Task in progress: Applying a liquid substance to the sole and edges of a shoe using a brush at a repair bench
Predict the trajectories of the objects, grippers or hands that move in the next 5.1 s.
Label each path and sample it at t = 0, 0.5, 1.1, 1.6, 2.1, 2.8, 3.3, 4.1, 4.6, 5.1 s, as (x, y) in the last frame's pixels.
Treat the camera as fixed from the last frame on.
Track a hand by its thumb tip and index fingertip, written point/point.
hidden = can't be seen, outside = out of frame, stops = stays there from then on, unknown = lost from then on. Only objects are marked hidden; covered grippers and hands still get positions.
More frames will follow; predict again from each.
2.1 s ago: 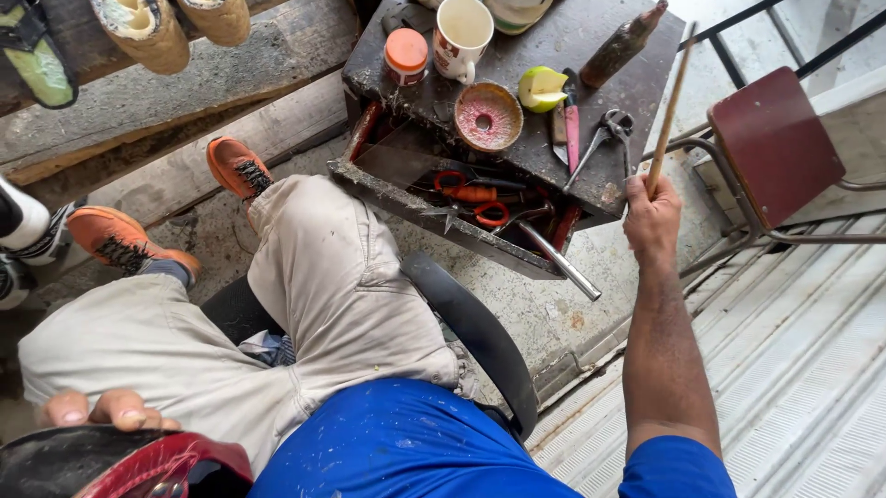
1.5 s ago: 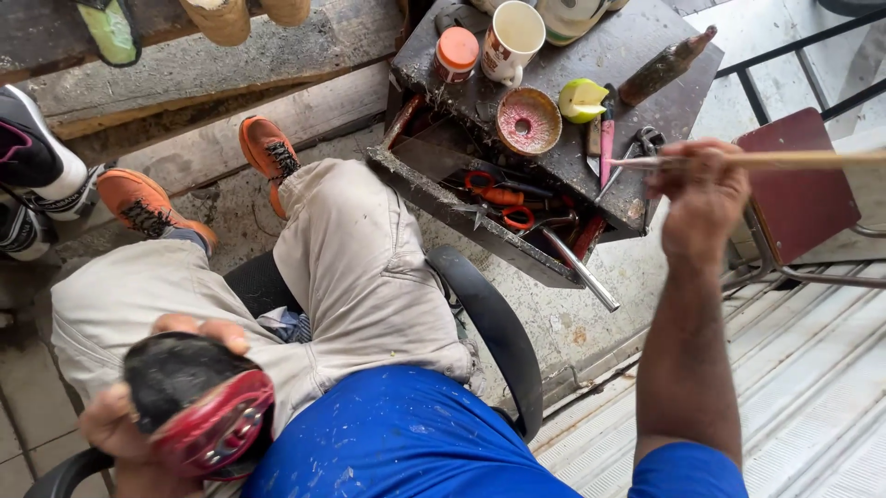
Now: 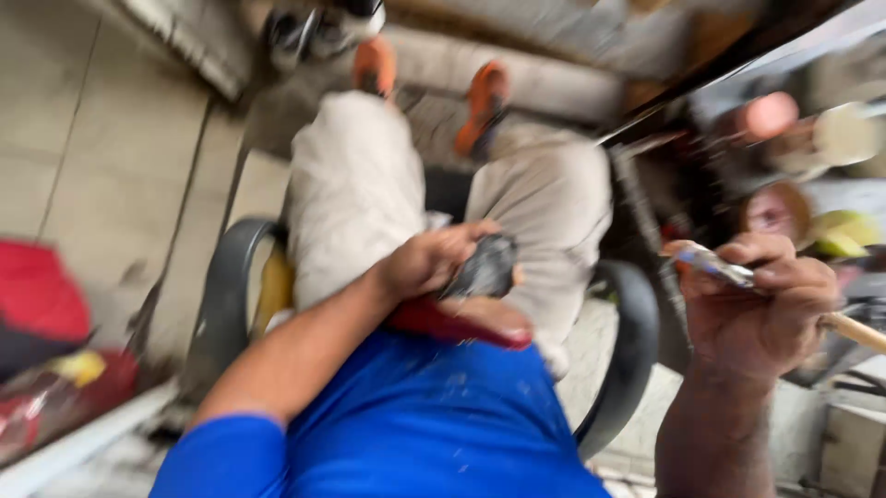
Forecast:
long wooden-handled brush: (828, 318) (636, 319) (636, 308) (655, 352) (673, 295) (627, 315) (657, 341) (621, 332) (664, 349) (655, 324)
red loafer with black sole: (468, 304) (461, 309) (461, 310) (465, 307) (464, 312) (461, 314) (461, 318) (454, 330) (467, 325) (472, 328)
left hand: (467, 247)/(503, 241) (473, 258)/(506, 243) (468, 258)/(503, 245) (471, 263)/(507, 249) (470, 267)/(507, 253) (475, 261)/(502, 256) (471, 277)/(502, 258) (487, 275)/(513, 274) (480, 298)/(512, 279) (486, 302)/(516, 281)
right hand: (783, 290)/(767, 277) (504, 274)/(523, 269) (498, 273)/(516, 268) (522, 260)/(530, 271) (533, 272)/(544, 279) (498, 283)/(515, 281) (522, 289)/(534, 297) (478, 319)/(490, 317) (545, 305)/(562, 309) (556, 328)/(570, 318)

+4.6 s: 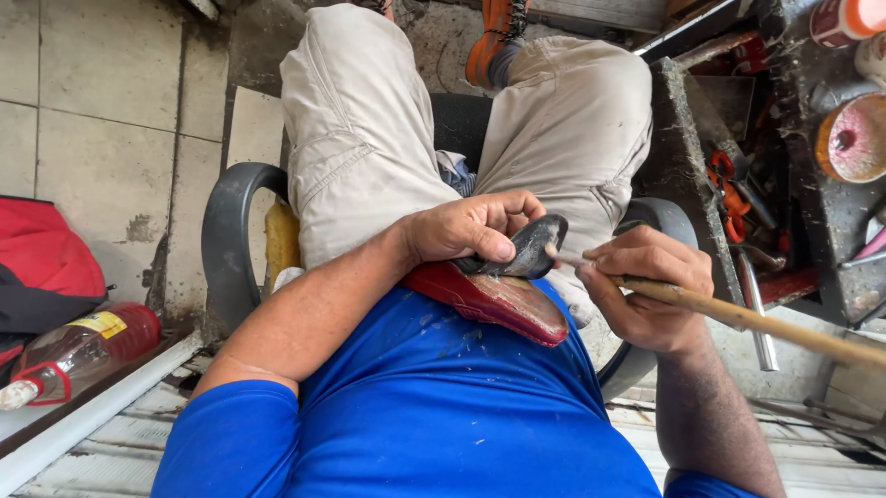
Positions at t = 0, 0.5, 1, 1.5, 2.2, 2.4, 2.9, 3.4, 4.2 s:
long wooden-handled brush: (727, 313) (715, 282) (815, 321) (651, 112) (804, 69) (792, 87) (717, 65) (660, 49) (366, 54)
red loafer with black sole: (491, 286) (498, 290) (509, 264) (474, 56) (463, 16) outside outside outside outside
left hand: (506, 256)/(542, 231) (514, 260)/(547, 233) (455, 315)/(530, 228) (475, 51)/(501, 17) (486, 47)/(451, 22) outside outside outside (288, 97)/(295, 95)
right hand: (581, 261)/(602, 266) (594, 286)/(611, 275) (751, 325)/(743, 301) (554, 231)/(574, 165) (618, 157)/(665, 108) (670, 118)/(709, 80) (669, 102)/(685, 52) (615, 111)/(641, 76) outside

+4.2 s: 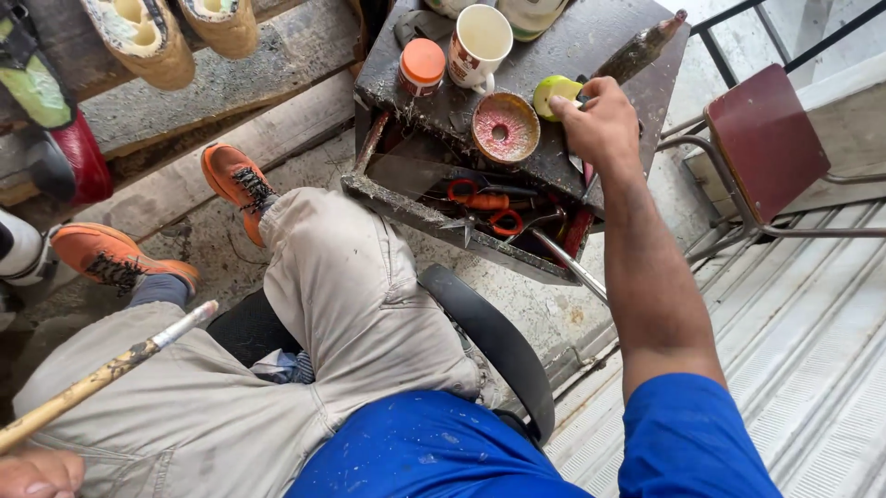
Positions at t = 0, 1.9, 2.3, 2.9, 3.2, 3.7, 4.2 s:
long wooden-handled brush: (90, 383) outside (12, 382) (80, 371) (104, 357) (130, 346) (131, 343)
green apple wedge: (565, 94) hidden hidden hidden hidden outside outside
left hand: outside/(40, 485) outside/(42, 379) (36, 356)/(57, 335) (87, 345)/(88, 326) (110, 339)/(112, 322) (138, 330)/(135, 316) (142, 328)/(139, 314)

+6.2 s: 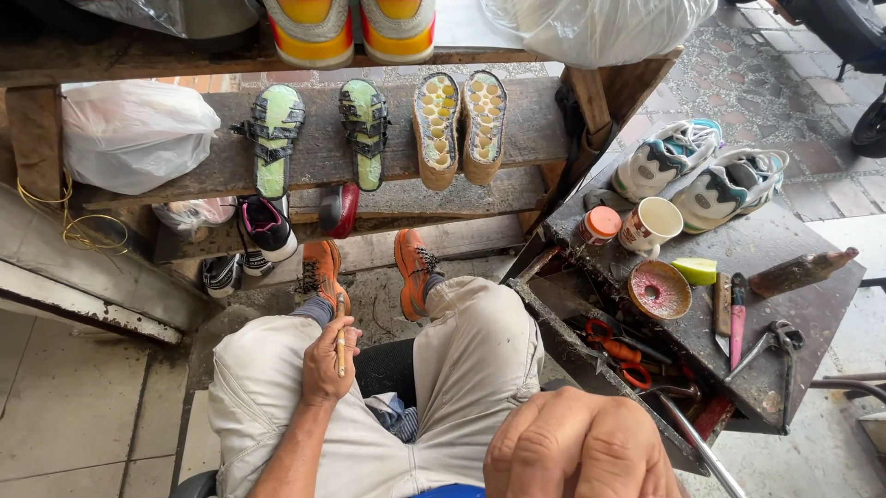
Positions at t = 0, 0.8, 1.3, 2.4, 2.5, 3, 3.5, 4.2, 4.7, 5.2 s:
long wooden-handled brush: (341, 333) (340, 334) (334, 341) (344, 339) (343, 340) (398, 376) (483, 352) (494, 327) (456, 318) (445, 324)
left hand: (351, 331)/(353, 321) (350, 328)/(354, 319) (348, 331)/(349, 317) (357, 332)/(358, 321) (356, 332)/(358, 322) (413, 367)/(417, 355) (440, 398)/(430, 348) (352, 340)/(365, 305) unknown

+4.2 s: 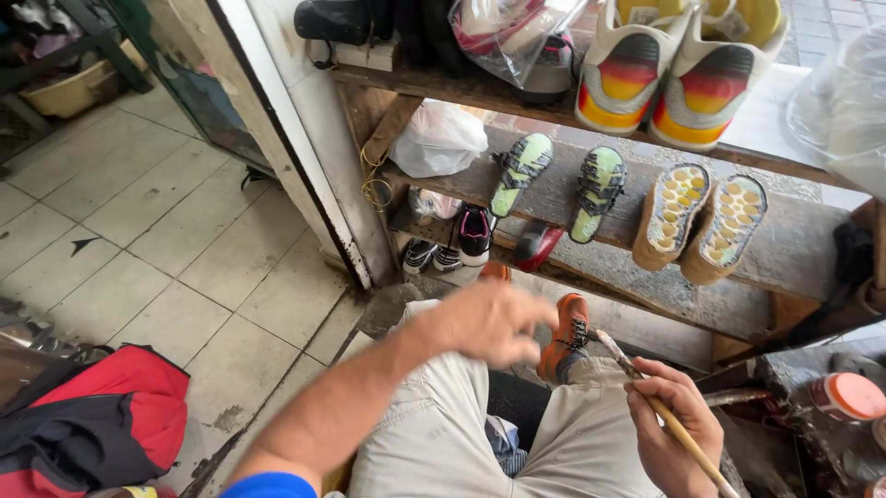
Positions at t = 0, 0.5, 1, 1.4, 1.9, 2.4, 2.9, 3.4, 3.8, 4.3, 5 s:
long wooden-handled brush: (667, 419) (624, 390) (599, 393) (663, 391) (674, 363) (595, 370) (674, 425) (648, 429) outside outside (684, 390)
red loafer with black sole: hidden hidden hidden (483, 174) (545, 393) (507, 415) (508, 400) (504, 402) (482, 415) (460, 433) (518, 408)
right hand: (631, 388)/(632, 390) (627, 407)/(617, 399) (621, 411)/(615, 386) (619, 404)/(608, 378) (609, 393)/(610, 363) (541, 430)/(540, 407) (575, 439)/(573, 411) (572, 423)/(573, 401) (543, 475)/(553, 427) outside/(512, 465) (597, 425)/(597, 389)

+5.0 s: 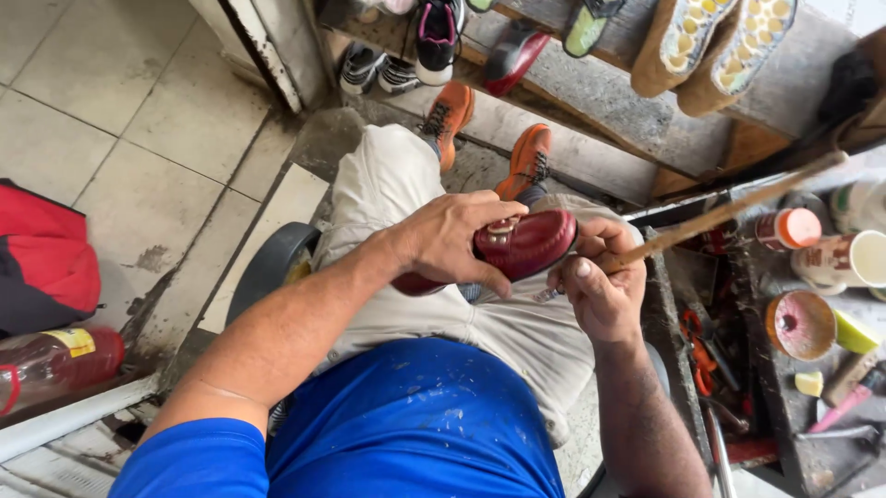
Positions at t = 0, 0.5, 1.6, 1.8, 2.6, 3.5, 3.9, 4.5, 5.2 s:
long wooden-handled brush: (685, 230) (659, 205) (618, 188) (591, 200) (614, 180) outside outside outside (815, 384)
red loafer with black sole: (498, 249) (482, 267) (516, 238) (518, 275) (527, 271) (549, 275) (556, 274) (558, 272) (574, 265)
left hand: (511, 301)/(528, 208) (521, 279)/(525, 241) (426, 219)/(454, 205) (455, 317)/(468, 271) (504, 271)/(502, 264) (525, 269)/(522, 271) (532, 268)/(527, 269) (538, 268)/(532, 269) (575, 267)/(549, 276)
right hand: (582, 265)/(585, 228) (566, 250)/(566, 229) (566, 274)/(578, 221) (574, 285)/(573, 233) (597, 251)/(621, 220) (862, 362)/(873, 352) (858, 331)/(877, 335) (870, 330)/outside (803, 388)/(816, 374)

